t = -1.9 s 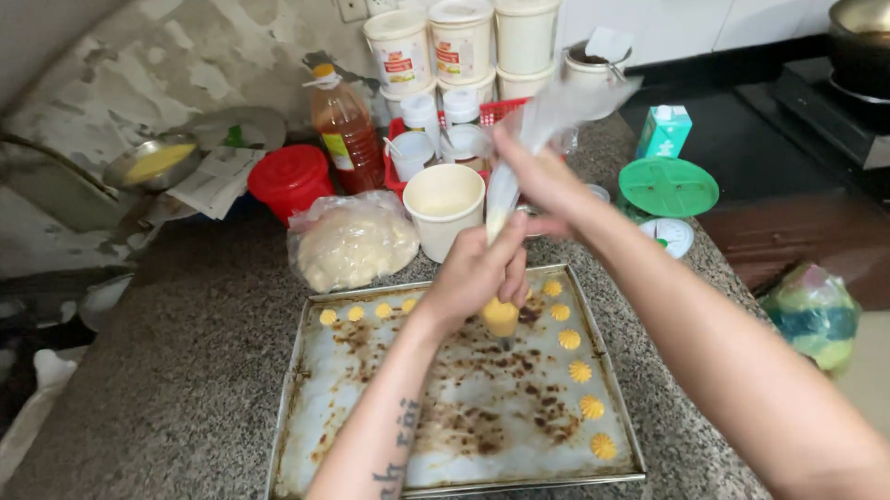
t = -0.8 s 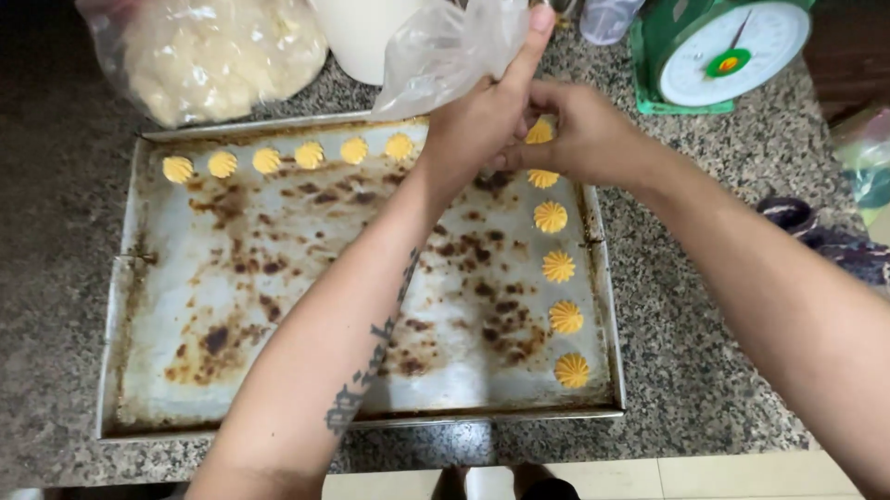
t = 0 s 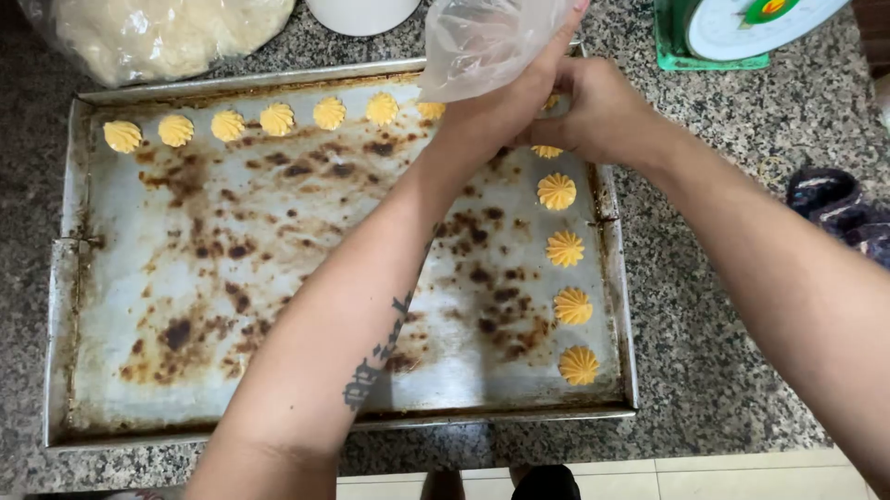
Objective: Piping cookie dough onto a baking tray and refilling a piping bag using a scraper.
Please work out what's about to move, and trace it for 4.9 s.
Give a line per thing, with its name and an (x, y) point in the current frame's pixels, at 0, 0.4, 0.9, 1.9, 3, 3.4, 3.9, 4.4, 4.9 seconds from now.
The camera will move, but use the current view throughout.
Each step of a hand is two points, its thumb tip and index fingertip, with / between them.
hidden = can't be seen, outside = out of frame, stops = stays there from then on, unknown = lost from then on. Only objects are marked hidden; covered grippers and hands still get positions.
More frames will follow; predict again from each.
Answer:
clear plastic piping bag with yellow dough: (494, 62) (486, 63) (487, 60) (434, 71) (430, 55) (425, 54) (426, 54) (412, 68) (381, 28)
left hand: (576, 14)/(568, 13) (568, 19)/(562, 11) (572, 19)/(562, 12) (543, 7)/(544, 48) (502, 37)/(506, 30) (484, 58)/(501, 10) (492, 61)/(503, 18) outside/(477, 11) (418, 4)/(426, 73)
right hand: (518, 143)/(511, 98) (511, 145)/(509, 95) (518, 144)/(510, 98) (503, 115)/(496, 81) (462, 141)/(452, 94) (467, 143)/(454, 97) (463, 142)/(453, 98) (452, 109)/(450, 85) (420, 143)/(417, 112)

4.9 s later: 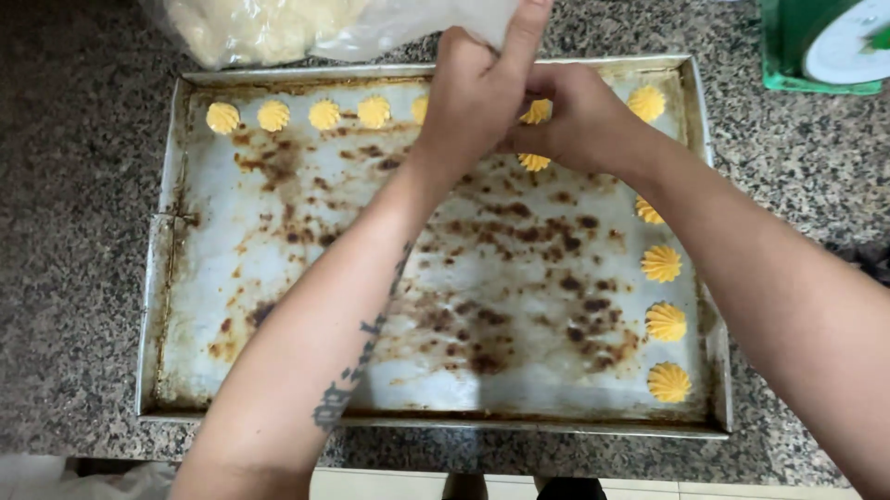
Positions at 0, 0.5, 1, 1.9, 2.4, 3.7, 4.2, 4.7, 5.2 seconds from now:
clear plastic piping bag with yellow dough: (480, 25) (492, 34) (487, 36) (449, 60) (412, 3) (454, 37) (457, 34) outside outside
left hand: (536, 3)/(523, 75) (559, 41)/(569, 32) (559, 37)/(567, 25) outside/(544, 12) outside/(441, 57) (484, 15)/(475, 72) (486, 17)/(478, 75) outside (559, 84)/outside
right hand: (499, 146)/(498, 114) (509, 146)/(499, 109) (510, 147)/(499, 105) (492, 131)/(494, 93) (442, 131)/(432, 93) (460, 138)/(455, 107) (465, 135)/(462, 109) (456, 119)/(445, 79) outside

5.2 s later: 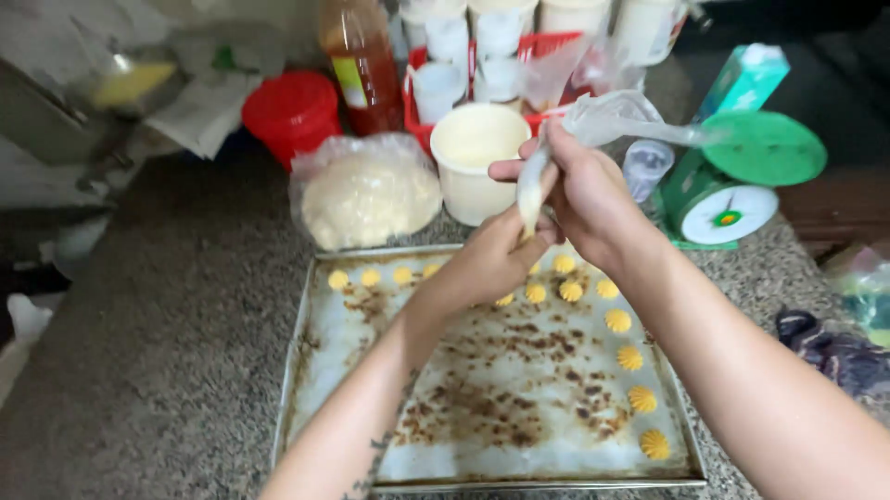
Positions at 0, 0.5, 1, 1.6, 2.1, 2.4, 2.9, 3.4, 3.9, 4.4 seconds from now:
clear plastic piping bag with yellow dough: (534, 181) (593, 106) (582, 188) (384, 202) (417, 269) (386, 259) (410, 215) (426, 227) stops
left hand: (547, 233)/(551, 190) (579, 174)/(589, 197) (582, 230)/(588, 245) (411, 235)/(441, 257) (423, 257)/(423, 223) (435, 215)/(455, 227) (461, 198)/(464, 243) (478, 214)/(481, 241) (482, 219)/(486, 228) (481, 219)/(481, 229)
right hand: (557, 118)/(519, 146) (582, 81)/(545, 151) (616, 13)/(578, 78) (358, 121)/(358, 143) (413, 273)/(406, 243) (452, 280)/(457, 242) (461, 283)/(473, 259) (473, 280)/(477, 265) (469, 282)/(463, 260) (467, 279)/(466, 255)

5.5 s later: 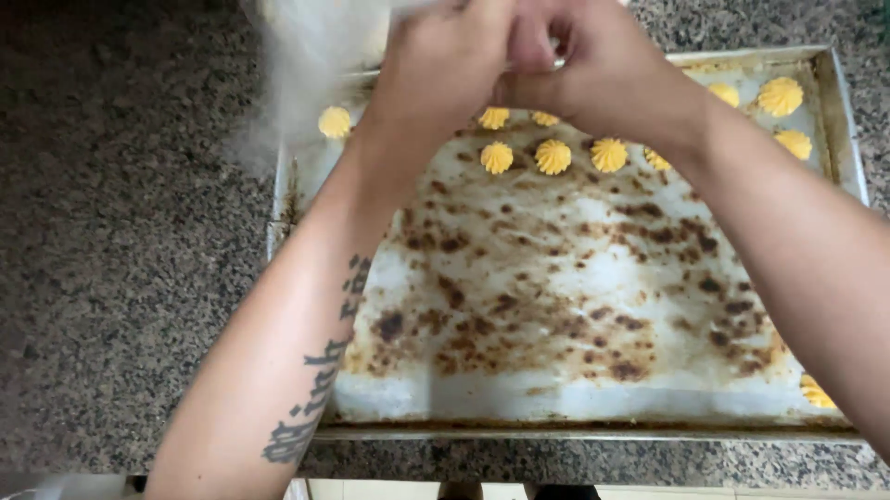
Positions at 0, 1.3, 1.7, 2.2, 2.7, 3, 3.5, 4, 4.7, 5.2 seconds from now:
clear plastic piping bag with yellow dough: (341, 39) (409, 41) (410, 43) (413, 46) outside outside outside outside outside outside
left hand: outside/(520, 42) (491, 13)/(496, 58) (491, 15)/(496, 48) (493, 20)/(506, 33) outside outside outside outside outside outside
right hand: (490, 88)/(530, 74) (476, 130)/(469, 96) (476, 129)/(464, 92) (481, 128)/(467, 93) (509, 67)/(509, 36) (633, 21)/(607, 28) (455, 197)/(423, 195) outside outside outside

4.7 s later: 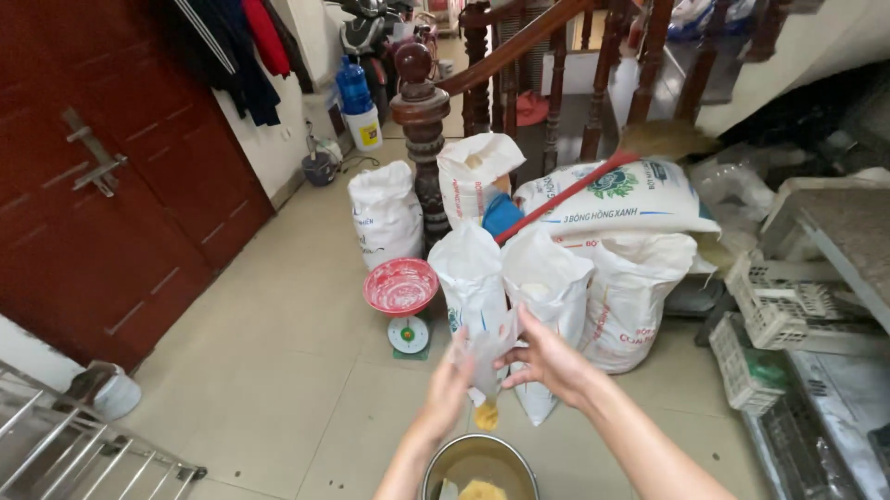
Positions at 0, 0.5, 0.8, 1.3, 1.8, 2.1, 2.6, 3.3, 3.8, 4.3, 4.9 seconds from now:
clear plastic piping bag with yellow dough: (487, 364) (485, 385) (507, 379) (504, 382) (502, 383) (505, 365) (497, 351) (533, 353) (528, 325) (542, 334) (553, 348)
left hand: (487, 368)/(477, 338) (467, 362)/(470, 360) (483, 386)/(477, 365) (453, 376)/(474, 371) (451, 374)/(469, 365) (448, 358)/(468, 347) (457, 331)/(477, 324) (484, 353)/(498, 350) (490, 337)/(507, 334) (491, 338)/(499, 340) (448, 384)/(449, 391)
right hand: (523, 305)/(498, 329) (496, 359)/(493, 356) (527, 358)/(504, 359) (540, 360)/(523, 373) (549, 360)/(526, 351) (565, 337)/(527, 330) (492, 375)/(484, 355) (568, 324)/(504, 325) (572, 294)/(519, 298) (525, 328)/(509, 316) (532, 340)/(520, 325)

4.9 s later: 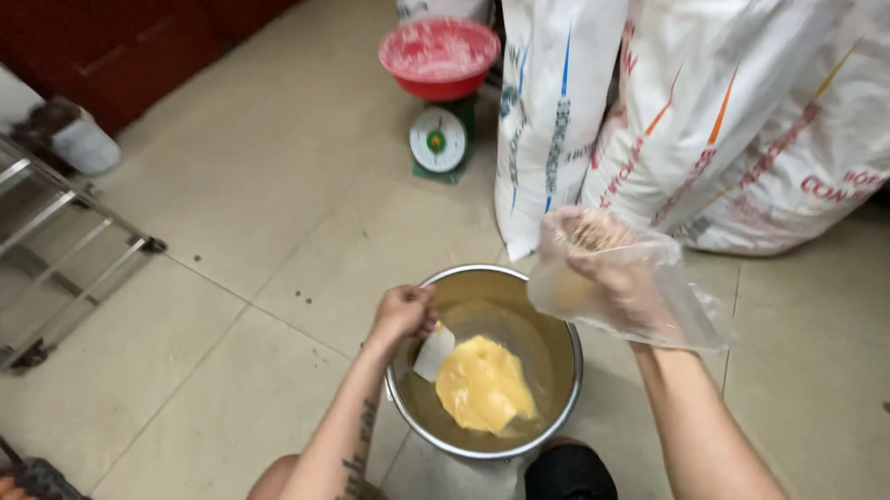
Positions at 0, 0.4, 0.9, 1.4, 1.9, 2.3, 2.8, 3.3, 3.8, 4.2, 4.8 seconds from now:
clear plastic piping bag with yellow dough: (605, 278) (600, 313) (579, 314) (580, 316) (576, 323) (580, 326) (599, 336) (573, 336) (492, 338) (495, 336) (542, 344)
white plastic dough scraper: (434, 353) (406, 341) (411, 344) (427, 337) (424, 332) (454, 377) (472, 412) (456, 322) (458, 266) (457, 297) (460, 319)
left hand: (432, 287)/(435, 296) (410, 361)/(400, 355) (405, 350)/(405, 355) (419, 352)/(420, 351) (413, 339)/(412, 338) (437, 374)/(442, 359) (457, 401)/(464, 396) (441, 318)/(452, 313) (402, 276)/(432, 255) (397, 301)/(428, 280) (415, 325)/(443, 301)
right hand: (567, 255)/(554, 224) (569, 287)/(566, 266) (539, 301)/(546, 275) (547, 308)/(550, 277) (537, 316)/(544, 286) (544, 318)/(554, 288) (565, 325)/(575, 297) (545, 326)/(552, 292) (428, 311)/(448, 275) (428, 323)/(449, 284) (512, 374)/(454, 290)

